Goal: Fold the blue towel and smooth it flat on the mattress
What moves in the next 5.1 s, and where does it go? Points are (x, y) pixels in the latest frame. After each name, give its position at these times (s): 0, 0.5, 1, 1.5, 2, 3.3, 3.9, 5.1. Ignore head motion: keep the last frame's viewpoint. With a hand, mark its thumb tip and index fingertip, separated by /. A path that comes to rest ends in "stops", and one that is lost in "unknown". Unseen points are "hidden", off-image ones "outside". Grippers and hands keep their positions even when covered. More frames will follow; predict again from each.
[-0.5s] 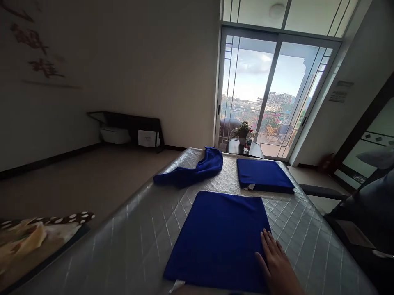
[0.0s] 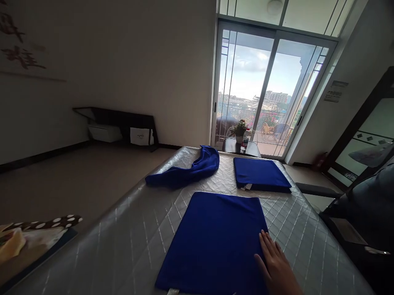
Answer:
blue towel: (214, 241) (211, 235) (220, 226) (220, 226) (220, 226) (223, 221) (222, 222) (224, 225)
right hand: (255, 257)/(255, 236) (265, 239)/(262, 224) (255, 214)/(247, 203) (252, 212)/(252, 201) (252, 211)/(253, 201) (259, 194)/(258, 197) (259, 194)/(257, 193) (251, 204)/(254, 196)

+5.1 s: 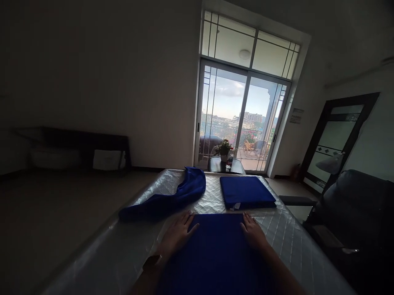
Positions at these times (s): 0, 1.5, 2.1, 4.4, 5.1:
blue towel: (215, 254) (216, 252) (216, 252) (226, 245) (226, 245)
left hand: (198, 226)/(195, 214) (182, 216)/(185, 216) (183, 217)/(184, 217) (253, 225)/(254, 218) (199, 219)/(191, 211)
right hand: (241, 224)/(243, 214) (243, 223)/(242, 214) (249, 218)/(244, 215) (242, 229)/(240, 215) (242, 223)/(244, 213)

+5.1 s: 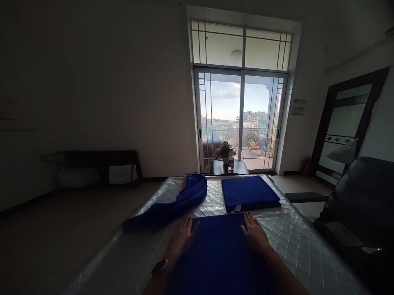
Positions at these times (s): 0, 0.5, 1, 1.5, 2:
blue towel: (219, 254) (205, 256) (202, 250) (206, 247) (207, 248)
left hand: (197, 224)/(191, 217) (185, 219)/(190, 220) (182, 220)/(185, 221) (183, 215)/(185, 214) (183, 216)/(187, 213)
right hand: (241, 226)/(244, 215) (240, 226)/(244, 215) (248, 212)/(248, 213) stops

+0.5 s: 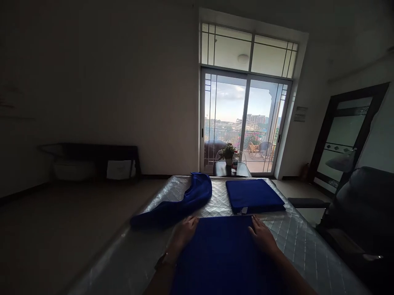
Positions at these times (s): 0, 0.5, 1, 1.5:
blue towel: (223, 256) (218, 250) (223, 247) (224, 248)
right hand: (249, 228)/(251, 217) (256, 214)/(255, 216) stops

